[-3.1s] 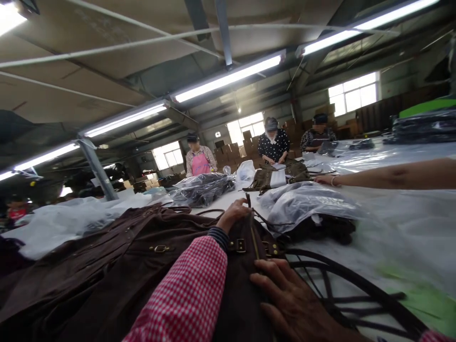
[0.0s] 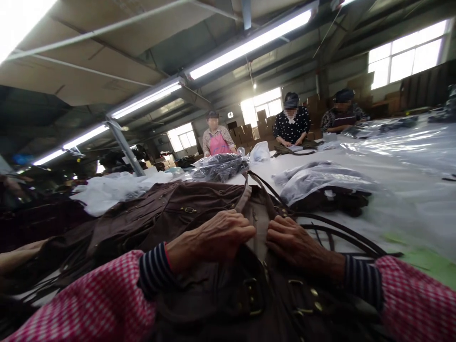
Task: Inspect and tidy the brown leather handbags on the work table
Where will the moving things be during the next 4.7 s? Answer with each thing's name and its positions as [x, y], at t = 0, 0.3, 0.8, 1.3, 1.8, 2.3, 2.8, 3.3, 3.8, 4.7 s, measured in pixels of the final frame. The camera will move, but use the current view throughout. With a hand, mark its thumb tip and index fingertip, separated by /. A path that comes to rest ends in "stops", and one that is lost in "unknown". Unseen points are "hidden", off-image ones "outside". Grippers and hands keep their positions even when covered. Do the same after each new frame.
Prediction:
brown leather handbag: [249, 266] [248, 271] [251, 269] [243, 263] [247, 264] [246, 255] [248, 245] [248, 245] [248, 248] [244, 266]
small green sticker: hidden hidden hidden hidden hidden hidden hidden hidden [413, 247] [335, 221]
left hand: [241, 238]/[241, 244] [237, 239]/[248, 242] [245, 220]/[250, 220] [247, 224]/[254, 224] [243, 240]/[249, 248] [248, 234]/[254, 245] [242, 233]/[244, 241] [241, 233]/[245, 238] [240, 233]/[243, 237] [242, 235]/[245, 243]
right hand: [266, 244]/[270, 249] [264, 232]/[267, 235] [259, 215]/[257, 216] [264, 241]/[266, 249] [264, 244]/[263, 250] [263, 247]/[259, 246] [286, 239]/[281, 240] [421, 257]/[417, 260] [431, 253]/[432, 263] [339, 230]/[341, 234]

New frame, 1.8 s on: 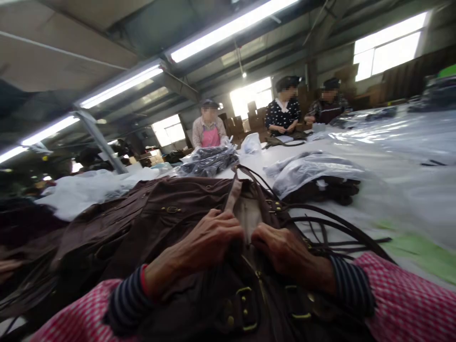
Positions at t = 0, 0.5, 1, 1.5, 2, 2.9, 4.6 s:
brown leather handbag: [239, 266] [237, 256] [239, 245] [239, 245] [240, 247] [236, 269] [238, 249]
small green sticker: hidden hidden hidden hidden [400, 232] [329, 213] hidden
left hand: [233, 240]/[240, 248] [239, 234]/[246, 244] [232, 232]/[234, 240] [231, 232]/[235, 237] [230, 232]/[234, 237] [232, 235]/[236, 242] [227, 226]/[231, 237]
right hand: [256, 242]/[255, 249] [256, 245]/[251, 245] [279, 236]/[275, 238] [408, 243]/[403, 245] [416, 238]/[416, 246] [334, 222]/[334, 226] [235, 230]/[244, 228]

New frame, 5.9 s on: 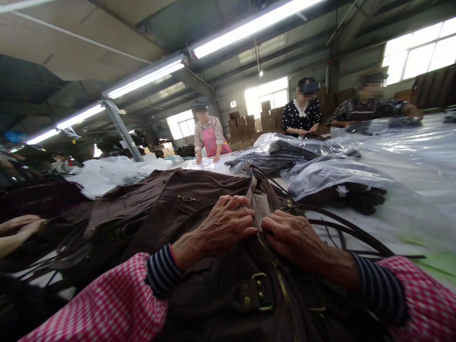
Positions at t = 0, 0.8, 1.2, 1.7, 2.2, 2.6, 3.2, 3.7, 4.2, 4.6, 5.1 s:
brown leather handbag: [253, 266] [250, 236] [254, 241] [255, 237] [252, 225] [252, 240] [250, 231] [251, 233] [252, 235] [251, 231] [254, 234]
bundled brown shoulder strap: hidden hidden hidden hidden [341, 194] [357, 223] [369, 243] stops
left hand: [257, 233]/[252, 230] [253, 199]/[253, 198] [252, 199]/[253, 199] [252, 197]/[251, 198] [251, 196]/[249, 196] stops
right hand: [267, 234]/[268, 239] [256, 199]/[251, 197] [271, 193]/[265, 193] [346, 194]/[340, 194] [360, 184]/[359, 190] [390, 242]/[381, 246] outside [448, 248]/outside outside outside [445, 250]/[455, 260]

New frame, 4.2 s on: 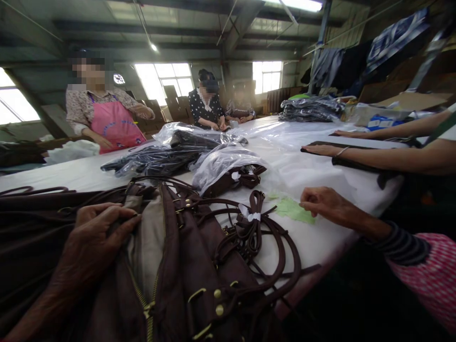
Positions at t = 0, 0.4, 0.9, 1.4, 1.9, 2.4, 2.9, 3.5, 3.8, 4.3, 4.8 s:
brown leather handbag: [146, 276] [144, 271] [149, 273] [146, 300] [154, 303] [155, 298] [155, 298] [157, 298] [159, 296] [156, 298] [152, 293]
bundled brown shoulder strap: [254, 219] [254, 219] [254, 219] [254, 219] [257, 218] [271, 218] [273, 219] [266, 217] [264, 214] [274, 216] [286, 218]
right hand: [303, 206]/[304, 210] [327, 228]/[331, 234] [285, 203]/[289, 206] [311, 216]/[315, 218] [263, 243]/[265, 251] [286, 229]/[294, 235] [308, 247]/[320, 256] [277, 236]/[282, 244] [276, 237]/[277, 244] unknown

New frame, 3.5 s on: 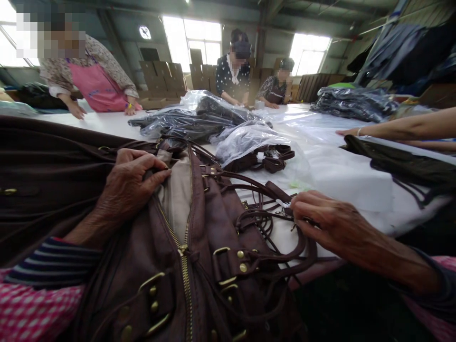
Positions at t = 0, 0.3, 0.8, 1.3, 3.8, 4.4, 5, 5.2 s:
brown leather handbag: [177, 242] [178, 242] [175, 243] [172, 238] [173, 237] [167, 244] [156, 245] [157, 246]
bundled brown shoulder strap: [286, 199] [283, 197] [294, 201] [306, 206] [320, 204] [241, 206] [238, 208] [237, 208]
left hand: [168, 171]/[166, 171] [168, 171]/[166, 171] [168, 172]/[166, 170] [168, 171]/[164, 171] [165, 171]/[163, 170] [159, 170]/[159, 180] stops
right hand: [299, 218]/[302, 227] [294, 220]/[293, 227] unknown

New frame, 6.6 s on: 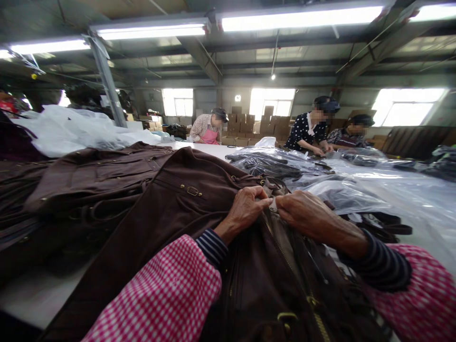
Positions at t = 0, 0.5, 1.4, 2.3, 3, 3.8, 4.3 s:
bundled brown shoulder strap: [335, 261] [330, 257] [338, 252] [336, 242] [334, 249] stops
left hand: [272, 200]/[268, 206] [261, 212]/[271, 208] [280, 207]/[280, 199] [280, 199]/[277, 198] [280, 196]/[278, 200] [281, 202]/[278, 205] [281, 203]/[278, 205]
right hand: [280, 207]/[284, 216] [279, 209]/[275, 210] [283, 202]/[286, 210] [297, 188]/[299, 194] [282, 190]/[282, 199] [280, 203]/[283, 205] [280, 203]/[283, 205]

